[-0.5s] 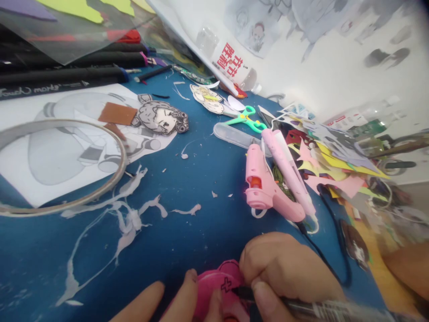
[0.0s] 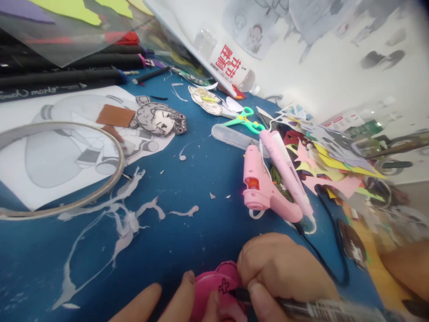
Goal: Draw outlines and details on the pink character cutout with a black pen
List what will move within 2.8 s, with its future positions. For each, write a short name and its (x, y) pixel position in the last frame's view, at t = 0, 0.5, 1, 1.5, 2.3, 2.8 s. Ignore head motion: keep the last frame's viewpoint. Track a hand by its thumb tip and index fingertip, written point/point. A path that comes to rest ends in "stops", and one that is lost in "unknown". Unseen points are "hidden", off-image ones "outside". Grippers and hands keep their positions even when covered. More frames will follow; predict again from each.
black pen: (308, 309) (371, 264) (347, 253) outside outside outside
right hand: (264, 279)/(255, 299) (288, 241)/(294, 267) (296, 248)/(298, 260) (339, 302)/(290, 264) outside/(314, 288) (327, 295)/(302, 274)

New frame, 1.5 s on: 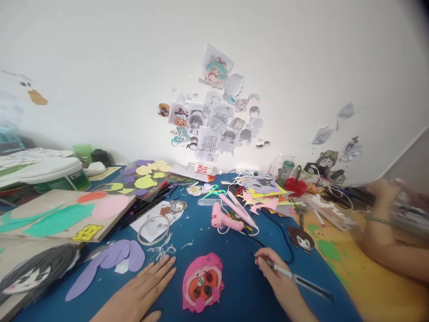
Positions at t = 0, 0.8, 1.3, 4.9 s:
black pen: (294, 277) (303, 300) (291, 295) (283, 274)
left hand: (164, 309)/(179, 269) outside/(168, 298) (170, 316)/(187, 272) (192, 306)/(200, 251)
right hand: (258, 253)/(255, 259) (279, 268)/(273, 269) (269, 263)/(264, 263) (267, 250)/(260, 260)

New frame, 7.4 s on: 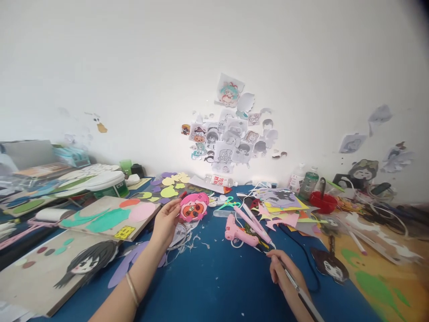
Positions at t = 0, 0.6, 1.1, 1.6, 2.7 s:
pink character cutout: (194, 207) (190, 209) (199, 218) (211, 270) (226, 282)
black pen: (296, 287) (296, 288) (291, 281) (290, 283) (231, 271)
left hand: (180, 199)/(180, 199) (174, 200)/(175, 199) (187, 207)/(188, 206) (216, 238)/(215, 238) (226, 299)/(228, 258)
right hand: (271, 252)/(265, 258) (270, 254)/(266, 257) (268, 253)/(264, 257) (267, 252)/(261, 258) (231, 259)/(238, 283)

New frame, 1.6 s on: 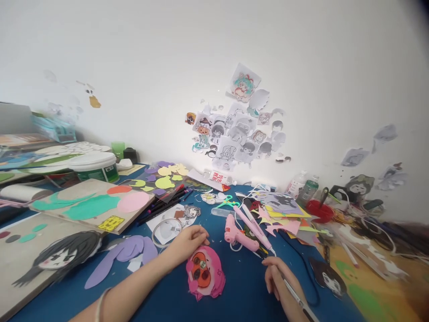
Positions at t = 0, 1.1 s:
pink character cutout: (205, 272) (222, 287)
black pen: (294, 295) (231, 277)
left hand: (213, 238)/(212, 238) (221, 307)/(225, 260)
right hand: (271, 259)/(260, 263) (232, 263)/(238, 290)

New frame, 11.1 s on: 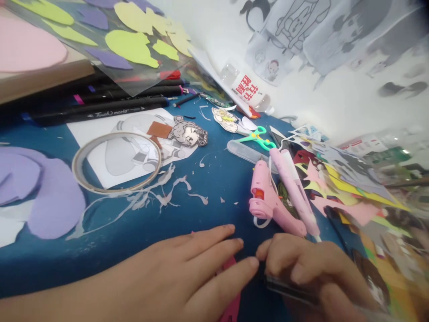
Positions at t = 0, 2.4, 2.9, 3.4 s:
pink character cutout: (227, 291) (209, 291) stops
black pen: (298, 295) (289, 315) (286, 313) (287, 312)
left hand: (191, 311)/(249, 262) outside/(237, 242) outside/(236, 243) outside/(237, 245)
right hand: (320, 306)/(291, 287) (248, 286)/(252, 315) (246, 285)/(246, 304) (248, 289)/(251, 307)

